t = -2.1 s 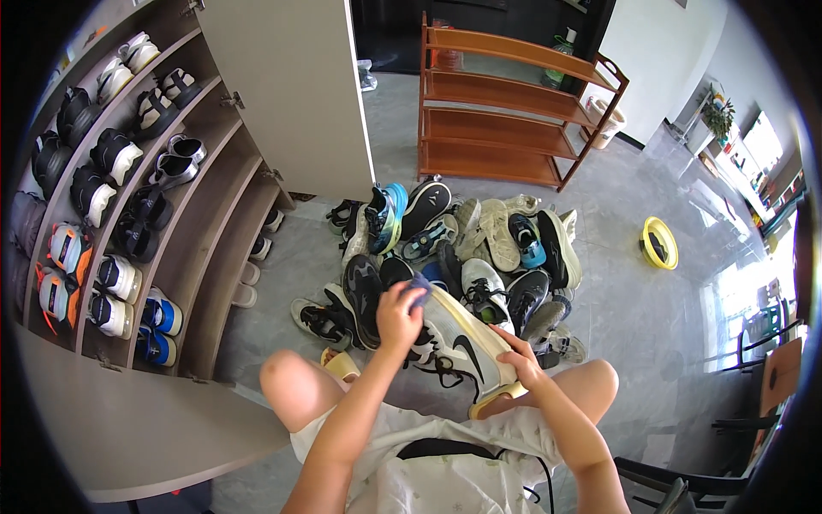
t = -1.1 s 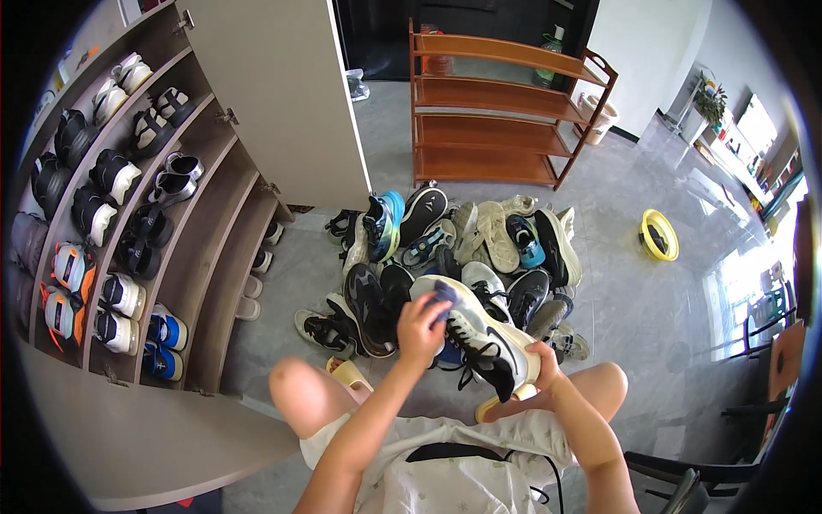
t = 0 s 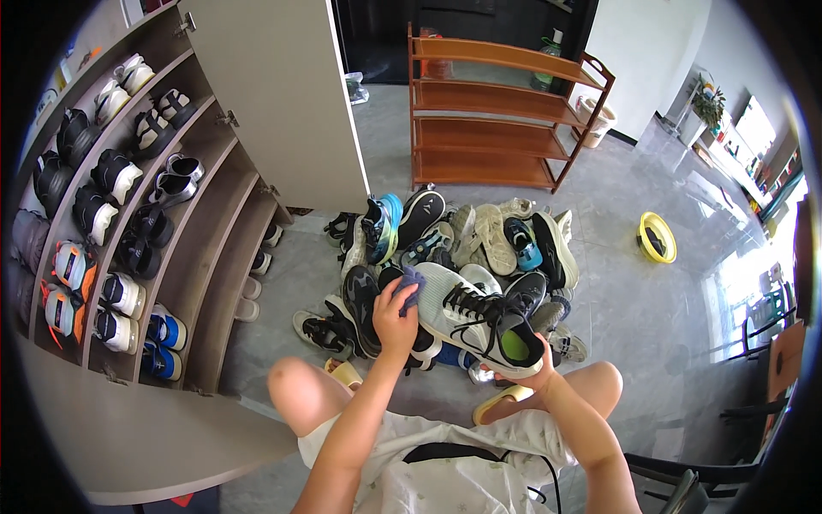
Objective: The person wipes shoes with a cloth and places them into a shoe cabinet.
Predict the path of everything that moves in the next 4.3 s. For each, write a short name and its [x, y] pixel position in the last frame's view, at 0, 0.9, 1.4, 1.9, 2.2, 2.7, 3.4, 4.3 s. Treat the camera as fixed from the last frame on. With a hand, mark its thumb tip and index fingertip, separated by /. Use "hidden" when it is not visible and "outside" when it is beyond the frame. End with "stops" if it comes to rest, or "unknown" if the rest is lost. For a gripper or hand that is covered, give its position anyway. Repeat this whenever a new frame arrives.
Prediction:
white and black sneaker with swoosh: [475, 320] [473, 305] [469, 303] [464, 304] [467, 303] [461, 330] [462, 348] [459, 339]
small blue-gray cloth: [411, 285] [474, 336] [469, 322] [449, 308] [469, 333] [428, 319] [405, 294] [471, 342]
left hand: [410, 302]/[415, 285] [470, 353]/[481, 339] [466, 341]/[476, 325] [445, 324]/[452, 307] [462, 347]/[470, 331] [425, 334]/[433, 319] [403, 309]/[409, 298] [463, 357]/[470, 344]
right hand: [533, 333]/[495, 334] [527, 326]/[489, 323] [519, 324]/[487, 316] [510, 320]/[475, 318] [517, 322]/[488, 318] [509, 346]/[484, 344] [506, 362]/[486, 338] [489, 360]/[486, 331]

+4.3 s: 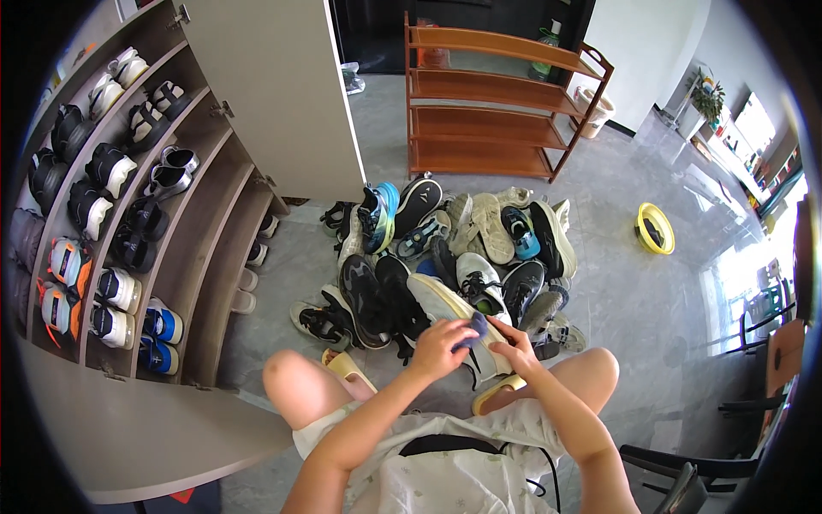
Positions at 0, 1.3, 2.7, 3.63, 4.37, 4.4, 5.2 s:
white and black sneaker with swoosh: [460, 326] [453, 324] [468, 313] [467, 284] [457, 286] [457, 288] [474, 279]
small blue-gray cloth: [473, 329] [425, 292] [420, 284] [500, 330] [463, 306] [456, 299] hidden
left hand: [464, 344]/[471, 331] [425, 310]/[426, 297] [418, 301]/[421, 286] [484, 347]/[491, 338] [463, 322]/[468, 311] [454, 313]/[458, 301] [449, 286]/[453, 296]
right hand: [491, 347]/[487, 318] [490, 344]/[482, 315] [517, 327]/[493, 328] [503, 302]/[481, 300] [478, 312]/[487, 291] [473, 315]/[483, 292] [502, 294]/[488, 297]

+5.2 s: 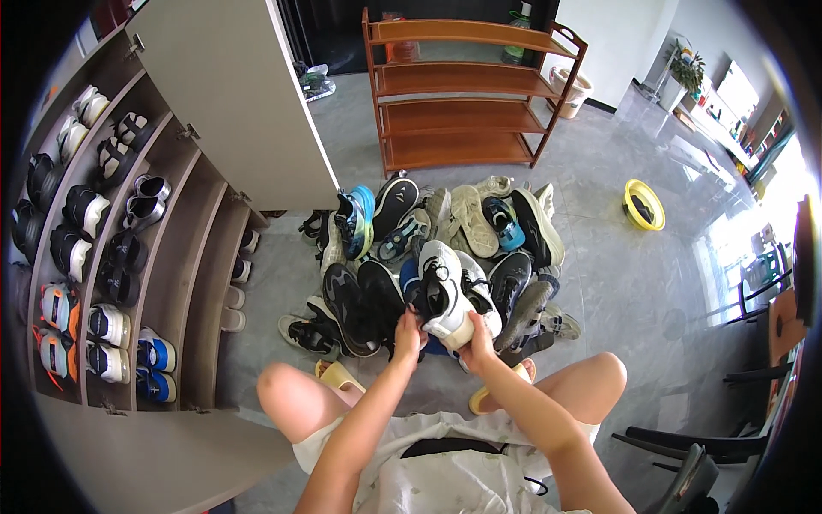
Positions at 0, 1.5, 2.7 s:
white and black sneaker with swoosh: [442, 293] [114, 303] [125, 297]
white and black sneaker with swoosh: [477, 288] [126, 275] [127, 274]
left hand: [413, 305]/[421, 312] [112, 314]/[120, 316] [138, 294]/[137, 310]
right hand: [471, 310]/[458, 311] [138, 275]/[158, 270] [143, 267]/[147, 270]

